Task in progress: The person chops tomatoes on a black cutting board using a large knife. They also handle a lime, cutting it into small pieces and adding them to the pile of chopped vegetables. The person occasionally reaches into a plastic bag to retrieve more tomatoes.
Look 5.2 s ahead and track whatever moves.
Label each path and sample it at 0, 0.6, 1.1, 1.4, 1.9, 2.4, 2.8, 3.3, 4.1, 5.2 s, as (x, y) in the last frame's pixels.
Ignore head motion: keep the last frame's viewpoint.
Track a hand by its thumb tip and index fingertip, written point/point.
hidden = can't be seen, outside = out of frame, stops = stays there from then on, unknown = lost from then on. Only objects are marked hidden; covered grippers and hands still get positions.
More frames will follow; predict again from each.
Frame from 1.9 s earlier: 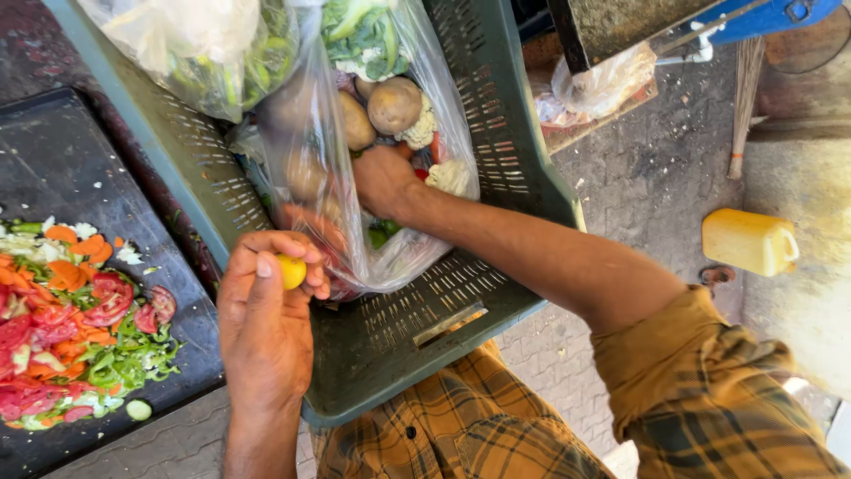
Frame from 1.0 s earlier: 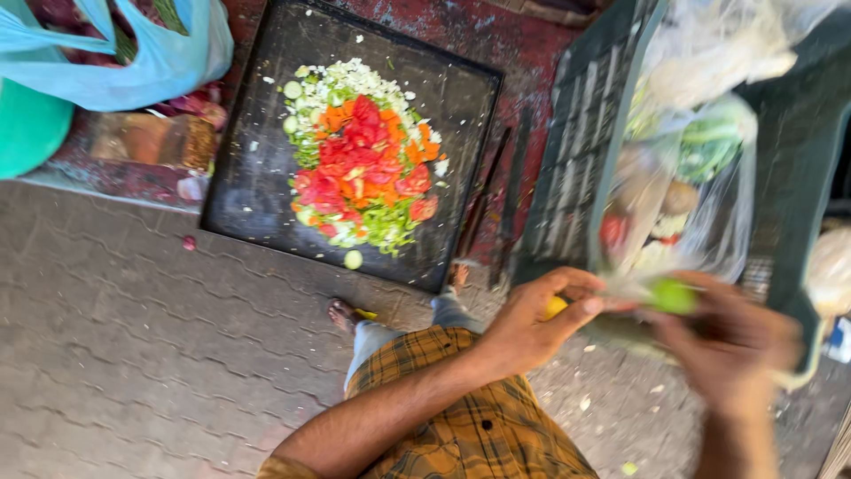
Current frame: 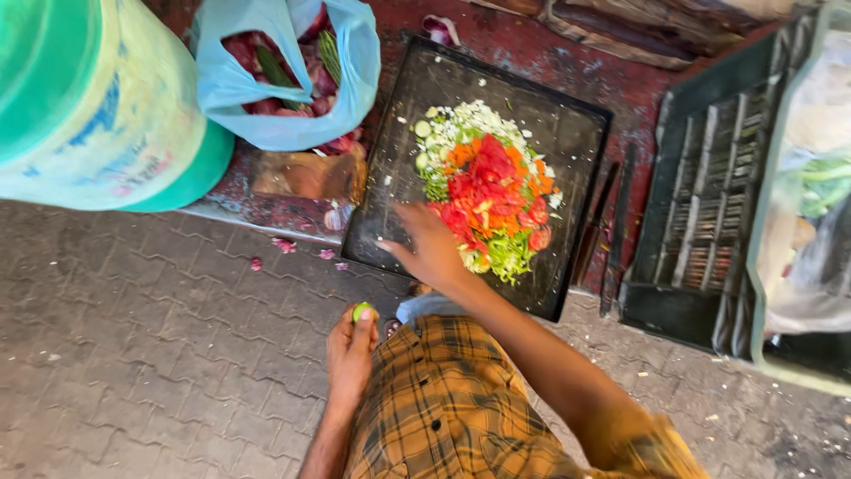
yellow lime: hidden (301, 317) hidden hidden hidden (337, 228) (335, 227) (309, 218) (303, 217) hidden
green lime: (362, 313) (303, 295) (268, 249) (284, 228) (321, 204) (359, 220) (358, 215) (340, 208) (334, 206) (331, 205)
knife with brown handle: (594, 224) (594, 224) (594, 224) (594, 224) (594, 224) (594, 224) (619, 225) (532, 292) (342, 227) (341, 221)
small wooden cutting block: (307, 176) (314, 182) (324, 213) (325, 203) (308, 201) stops
left hand: (367, 312)/(376, 320) (295, 292)/(313, 300) (279, 248)/(278, 247) (300, 230)/(292, 221) (335, 218)/(327, 193) (369, 228)/(358, 210) (358, 218)/(355, 205) (336, 213)/(331, 200) (326, 210)/(324, 202) (324, 209)/(322, 205)
right hand: (380, 242)/(393, 201) (340, 210)/(346, 161) (344, 248)/(367, 208) (346, 237)/(366, 201) (355, 244)/(370, 216) (542, 266)/(562, 258) (604, 261)/(619, 253) (546, 272)/(524, 275) (346, 264)/(358, 251) (347, 255)/(360, 251)

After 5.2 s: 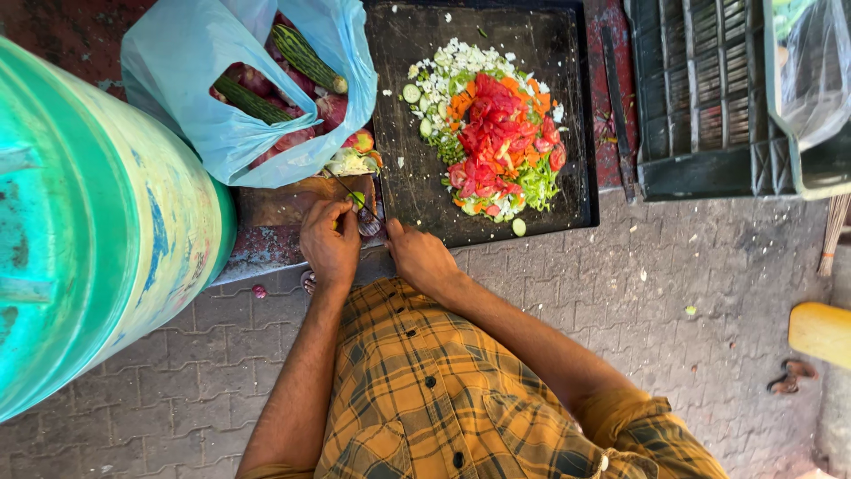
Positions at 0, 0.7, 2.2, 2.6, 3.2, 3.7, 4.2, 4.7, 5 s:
yellow lime: hidden (330, 225) (360, 219) (362, 212) (359, 211) (357, 209) (351, 200) stops
green lime: (355, 201) (355, 199) (344, 185) stops
knife with brown handle: (371, 213) (373, 218) (405, 225) (395, 232) (384, 231) (384, 228) (379, 219) (417, 212) (441, 207)
left hand: (352, 208)/(348, 204) (348, 201)/(345, 199) (368, 229)/(359, 211) (361, 217)/(354, 206) (357, 215)/(352, 213) (354, 213)/(351, 213) (354, 212)/(350, 211) (340, 215)/(334, 204) (372, 203)/(323, 182)
right hand: (389, 244)/(399, 235) (398, 254)/(409, 248) (427, 264)/(436, 254) (408, 259)/(418, 250) (396, 250)/(404, 241) (404, 252)/(411, 244) (408, 243)/(407, 235) (422, 248)/(431, 237) (442, 228)/(453, 216)

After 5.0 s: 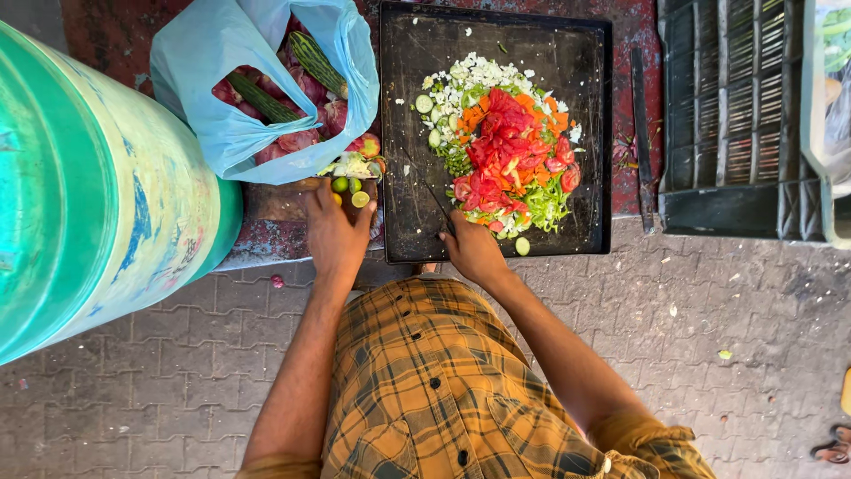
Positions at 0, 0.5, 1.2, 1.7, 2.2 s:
yellow lime: (356, 200) (359, 189) hidden hidden (387, 260)
green lime: (346, 185) (346, 186) (354, 190) (387, 227) (396, 238)
knife with brown handle: (443, 213) (436, 201) (419, 183) (425, 202) (428, 187)
left hand: (372, 204)/(326, 180) (370, 192)/(344, 187) (362, 198)/(341, 195) (395, 233)/(380, 226) (374, 240)/(396, 233)
right hand: (442, 234)/(454, 223) (429, 229)/(437, 212) (428, 225)/(443, 197) (407, 215)/(378, 217) (442, 217)/(446, 195)

